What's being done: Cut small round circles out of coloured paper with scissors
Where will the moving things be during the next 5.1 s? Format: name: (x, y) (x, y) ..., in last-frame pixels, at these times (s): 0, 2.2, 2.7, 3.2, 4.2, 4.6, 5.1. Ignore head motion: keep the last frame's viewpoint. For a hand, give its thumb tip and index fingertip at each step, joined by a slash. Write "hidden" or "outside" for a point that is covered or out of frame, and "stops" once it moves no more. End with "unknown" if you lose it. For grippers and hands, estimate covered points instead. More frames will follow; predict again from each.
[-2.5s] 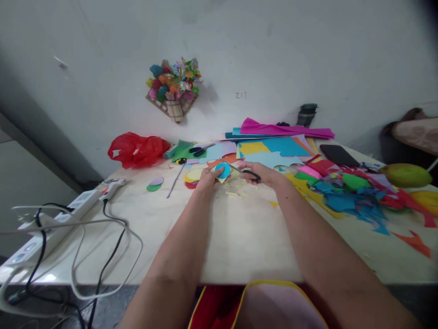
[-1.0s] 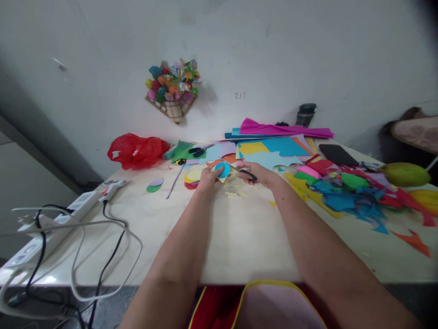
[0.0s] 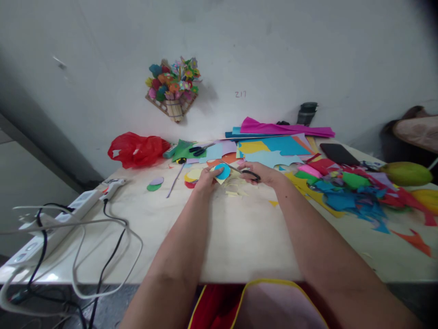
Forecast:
left hand: (225, 168)/(223, 168) (227, 172)/(224, 171) (227, 172)/(225, 171) (227, 173)/(224, 172) (228, 177)/(225, 174) stops
right hand: (238, 176)/(237, 172) (237, 177)/(237, 175) (235, 177)/(236, 175) (236, 179)/(236, 176) (236, 182)/(236, 177) stops

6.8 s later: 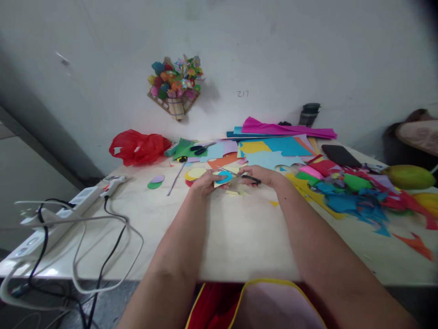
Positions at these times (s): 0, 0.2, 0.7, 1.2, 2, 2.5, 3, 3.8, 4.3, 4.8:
black-handled scissors: (240, 175) (240, 175) (241, 176) (240, 166) (240, 161) (241, 157) (237, 166) (232, 168) stops
blue paper circle with pale yellow paper: (224, 176) (224, 176) (224, 177) (226, 179) (230, 173) (228, 164) (220, 162) (218, 164) stops
left hand: (229, 179)/(226, 175) (229, 178)/(227, 174) (229, 178)/(227, 175) (231, 180)/(229, 176) (235, 174)/(229, 173) (232, 165)/(229, 164) (223, 163)/(221, 164) stops
right hand: (236, 185)/(236, 180) (236, 184)/(236, 180) (236, 185)/(237, 180) (236, 175)/(239, 172) (236, 171)/(237, 162) (234, 162)/(239, 155) (226, 165)/(233, 166) (224, 170)/(230, 173) stops

